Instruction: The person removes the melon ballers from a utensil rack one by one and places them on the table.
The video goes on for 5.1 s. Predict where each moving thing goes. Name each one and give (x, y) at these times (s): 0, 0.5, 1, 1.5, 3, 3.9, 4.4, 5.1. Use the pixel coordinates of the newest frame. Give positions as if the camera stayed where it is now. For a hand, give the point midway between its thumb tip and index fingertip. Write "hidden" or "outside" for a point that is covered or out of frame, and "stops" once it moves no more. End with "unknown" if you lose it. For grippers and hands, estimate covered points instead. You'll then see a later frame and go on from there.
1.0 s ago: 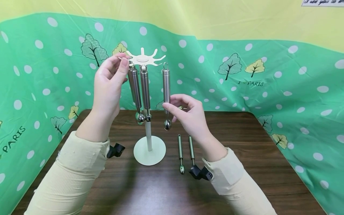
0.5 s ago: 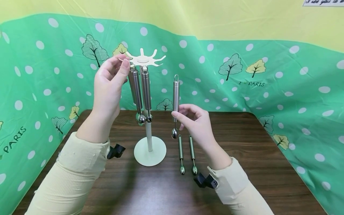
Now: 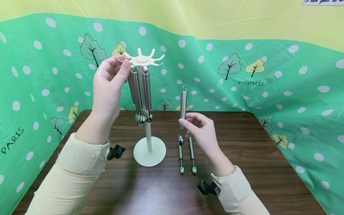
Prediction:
steel melon baller with oval scoop: (183, 114) (190, 119) (195, 123) (199, 127) (203, 144) (203, 150) stops
left hand: (131, 60) (132, 61) (132, 61) (132, 61) (136, 62) (135, 62) (123, 52) (128, 52)
right hand: (188, 119) (194, 124) (200, 128) (204, 131) (208, 145) (209, 150) stops

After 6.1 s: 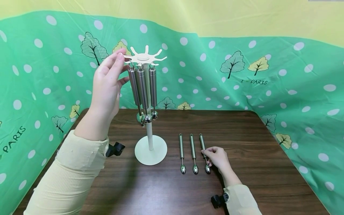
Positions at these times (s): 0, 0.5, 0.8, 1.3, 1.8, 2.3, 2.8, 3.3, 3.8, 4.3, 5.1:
right hand: (209, 152) (210, 152) (210, 151) (210, 151) (210, 151) (212, 147) (209, 139) (203, 133) (196, 129) (189, 124) (178, 112)

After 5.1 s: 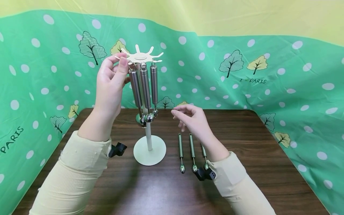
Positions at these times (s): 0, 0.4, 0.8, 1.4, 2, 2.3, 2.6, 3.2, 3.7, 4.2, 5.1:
steel melon baller with oval scoop: (154, 91) (154, 91) (154, 91) (154, 92) (157, 92) (159, 91) (162, 91) (174, 97) (181, 105) (184, 109) (192, 120)
left hand: (131, 56) (130, 57) (131, 58) (131, 58) (130, 57) (127, 55) (126, 54) (134, 52) (137, 53) (135, 52) (130, 49)
right hand: (178, 111) (173, 104) (168, 99) (160, 94) (162, 95) (163, 95) (166, 97) (178, 104) (185, 111) (188, 115) (197, 124)

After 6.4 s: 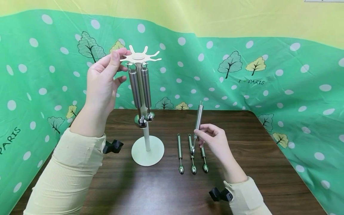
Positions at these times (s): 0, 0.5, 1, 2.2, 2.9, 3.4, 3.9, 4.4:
steel melon baller with oval scoop: (197, 127) (200, 129) (203, 131) (212, 144) (213, 150) stops
right hand: (202, 130) (205, 132) (208, 134) (218, 144) (219, 151) stops

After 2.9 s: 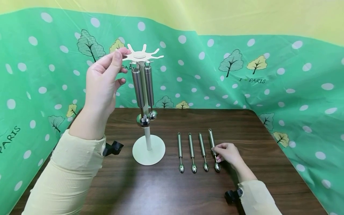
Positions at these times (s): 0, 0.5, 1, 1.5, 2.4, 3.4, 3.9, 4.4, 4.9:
left hand: (130, 49) (129, 49) (129, 50) (129, 50) (129, 49) (123, 46) (125, 45) (126, 50) (126, 51)
right hand: (219, 150) (218, 151) (218, 151) (218, 151) (220, 150) (219, 131) (208, 124) (195, 117) (183, 109)

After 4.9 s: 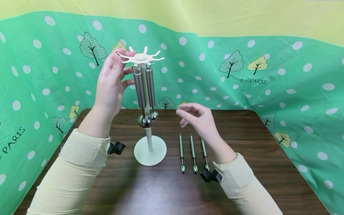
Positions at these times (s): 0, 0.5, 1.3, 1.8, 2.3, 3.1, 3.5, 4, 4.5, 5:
steel melon baller with round scoop: (150, 93) (150, 93) (151, 93) (159, 93) (174, 96) (197, 110) (204, 114) (214, 121) (219, 129) (223, 139)
right hand: (183, 110) (168, 98) (153, 93) (161, 94) (177, 96) (200, 108) (208, 112) (217, 118) (223, 126) (227, 135)

